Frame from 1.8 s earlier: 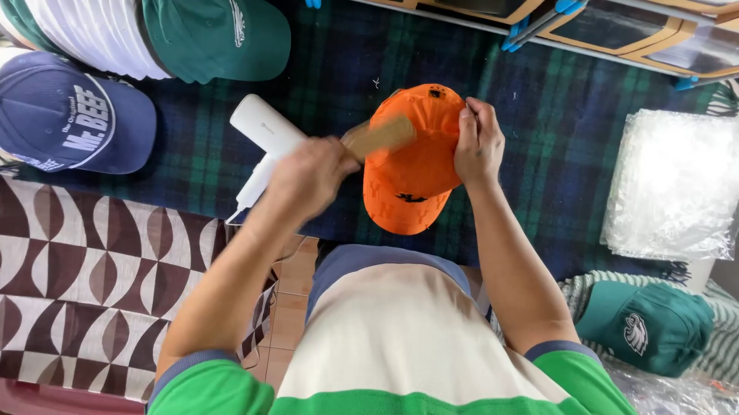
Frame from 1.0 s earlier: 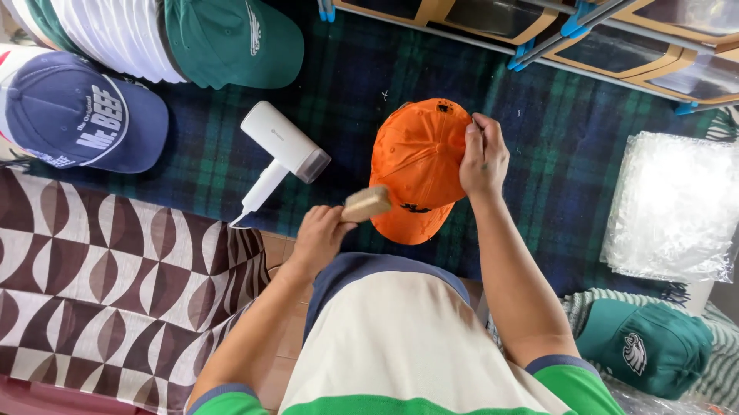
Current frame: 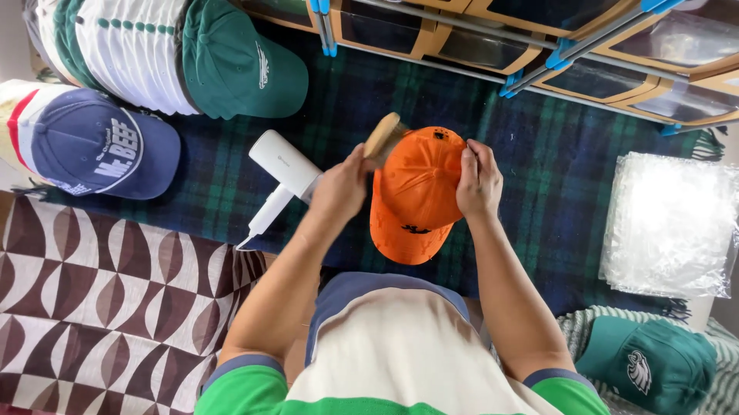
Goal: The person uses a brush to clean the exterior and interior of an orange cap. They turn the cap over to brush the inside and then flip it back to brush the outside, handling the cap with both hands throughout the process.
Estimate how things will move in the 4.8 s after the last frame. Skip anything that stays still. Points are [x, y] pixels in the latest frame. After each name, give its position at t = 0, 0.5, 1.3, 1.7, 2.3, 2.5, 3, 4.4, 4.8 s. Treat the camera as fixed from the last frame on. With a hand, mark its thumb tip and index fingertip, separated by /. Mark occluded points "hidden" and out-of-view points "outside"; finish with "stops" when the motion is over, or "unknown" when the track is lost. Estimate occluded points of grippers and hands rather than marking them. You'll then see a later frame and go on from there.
wooden brush: [382, 138] [362, 181] [390, 125] [380, 141] [430, 150] [447, 146] [446, 127] [365, 167] [365, 175]
left hand: [367, 166]/[362, 146] [358, 205]/[349, 189] [379, 128]/[368, 136] [365, 142]/[365, 148] [398, 158]/[407, 142] [420, 150]/[426, 138] [418, 131]/[419, 127] [353, 192]/[348, 178] [361, 204]/[356, 187]
right hand: [471, 155]/[466, 143] [473, 152]/[469, 142] [478, 147]/[468, 141] [477, 147]/[468, 141] [477, 148]/[468, 140] [485, 151]/[468, 143] stops

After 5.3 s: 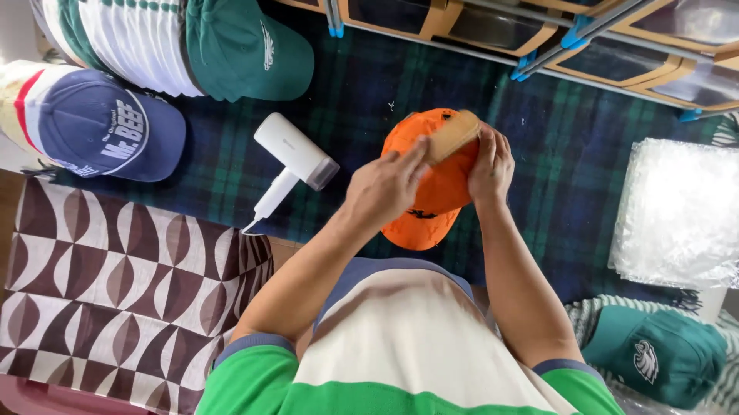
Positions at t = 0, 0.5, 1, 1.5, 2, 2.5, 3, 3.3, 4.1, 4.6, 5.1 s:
wooden brush: [450, 137] [393, 164] [365, 185] [403, 191] [390, 206] [412, 233] [430, 237] [409, 251] [446, 239] [399, 227] [404, 211]
left hand: [415, 168]/[425, 134] [387, 199]/[377, 173] [380, 217]/[382, 214] [383, 214]/[381, 201] [354, 204]/[378, 208] [352, 204]/[377, 207] [371, 211]/[377, 210] stops
right hand: [491, 134]/[480, 127] [492, 135]/[476, 125] [378, 245]/[387, 215] [415, 226]/[424, 209] [407, 236]/[407, 210] [425, 257]/[432, 252] [449, 254]/[458, 251] [435, 268]/[443, 267] [462, 255]/[472, 249] [427, 242]/[441, 249] [427, 240]/[430, 233]

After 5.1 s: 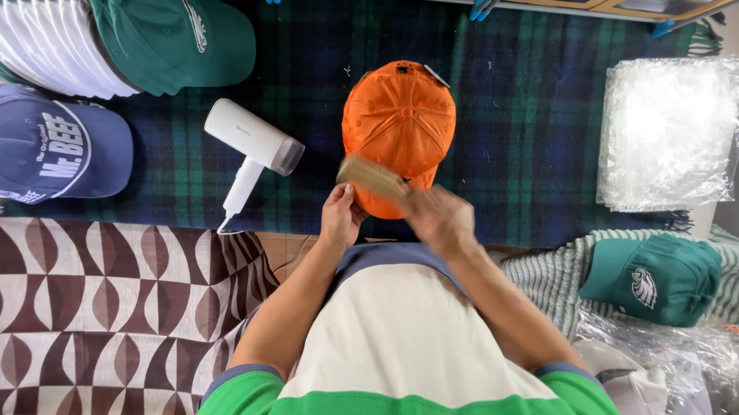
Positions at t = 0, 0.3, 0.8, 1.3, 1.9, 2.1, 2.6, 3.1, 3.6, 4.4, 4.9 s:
wooden brush: [374, 180] [436, 150] [410, 156] [467, 156] [460, 167] [401, 224] [370, 218] [457, 182] [471, 151] [466, 127] [447, 131]
left hand: [349, 186]/[356, 186] [348, 185]/[355, 185] [348, 185]/[355, 186] [347, 185]/[353, 186] [344, 186]/[351, 187] [346, 186]/[352, 186] [336, 182]/[349, 190] [349, 186]/[352, 188] [402, 56]/[388, 39] [492, 38]/[446, 60] [407, 75]/[412, 58]
right hand: [403, 205]/[405, 198] [443, 184]/[452, 196] [424, 185]/[432, 186] [462, 188]/[446, 201] [467, 187]/[479, 176] [423, 234]/[433, 225] [397, 235]/[398, 214] [465, 207]/[476, 202] [471, 186]/[468, 194] [474, 155]/[469, 178] [458, 167]/[442, 164]

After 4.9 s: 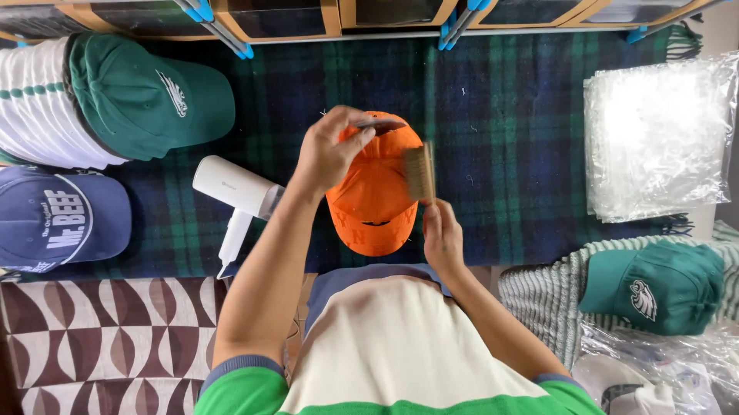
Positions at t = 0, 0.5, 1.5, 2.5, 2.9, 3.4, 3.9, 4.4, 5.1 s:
wooden brush: [421, 173] [417, 126] [360, 136] [369, 80] [399, 83] [427, 132] [386, 108] [427, 81] [433, 147]
left hand: [370, 135]/[372, 120] [365, 184]/[382, 170] [368, 185]/[383, 174] [369, 186]/[383, 178] [368, 186]/[383, 178] [365, 187]/[384, 179] [379, 193]/[392, 175] [405, 166]/[393, 162] [355, 133]/[346, 126]
right hand: [435, 208]/[421, 203] [440, 158]/[436, 153] [394, 142]/[389, 123] [402, 80]/[406, 93] [435, 95]/[433, 108] [450, 147]/[448, 145] [421, 118]/[418, 105] [453, 113]/[454, 106] [447, 171]/[440, 173]

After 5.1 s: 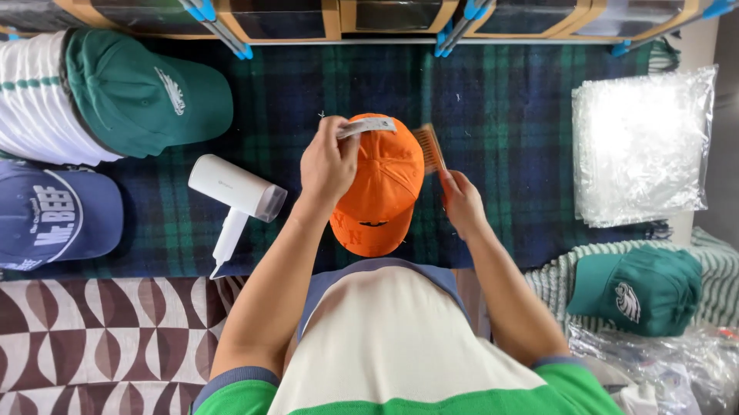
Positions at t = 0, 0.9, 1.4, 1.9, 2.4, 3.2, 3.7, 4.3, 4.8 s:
wooden brush: [431, 150] [441, 179] [430, 170] [435, 171] [407, 175] [428, 173] [493, 161] [428, 129] [436, 168]
left hand: [356, 133]/[348, 126] [393, 125]/[379, 123] [387, 117]/[379, 118] [386, 115]/[380, 117] [387, 114]/[381, 119] [405, 123]/[393, 116] [398, 125]/[400, 92] [368, 175]/[383, 171] [389, 134]/[384, 134]
right hand: [444, 173]/[437, 175] [445, 207]/[445, 202] [440, 202]/[428, 196] [445, 195]/[433, 197] [418, 210]/[421, 197] [439, 204]/[442, 186] [508, 195]/[509, 188] [454, 155]/[442, 159] [443, 200]/[429, 205]

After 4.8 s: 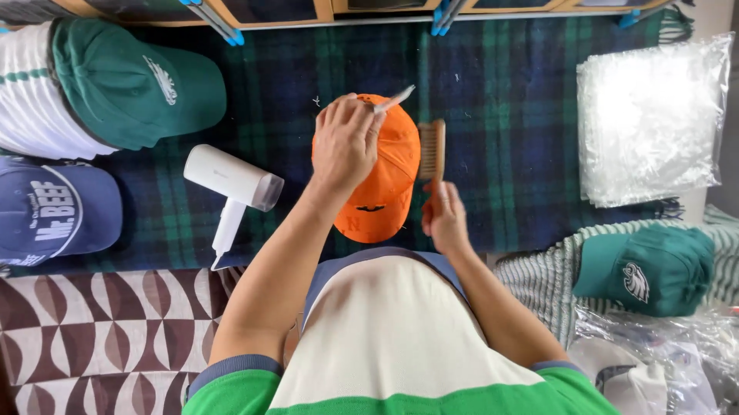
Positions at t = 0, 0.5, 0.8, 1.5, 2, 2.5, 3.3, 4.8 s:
wooden brush: [433, 151] [436, 164] [440, 165] [370, 243] [335, 235] [369, 248] [439, 204] [363, 191]
left hand: [382, 116]/[377, 116] [372, 105]/[367, 92] [367, 104]/[362, 89] [284, 161]/[298, 149] [286, 207]/[332, 200] [333, 209]/[337, 206] [331, 209]/[336, 207] [386, 223]/[385, 213]
right hand: [441, 184]/[427, 189] [445, 190]/[439, 203] [445, 196]/[438, 204] [397, 261]/[395, 241] [366, 250]/[362, 235] [395, 258]/[403, 250] [462, 220]/[466, 215] [383, 237]/[387, 223]

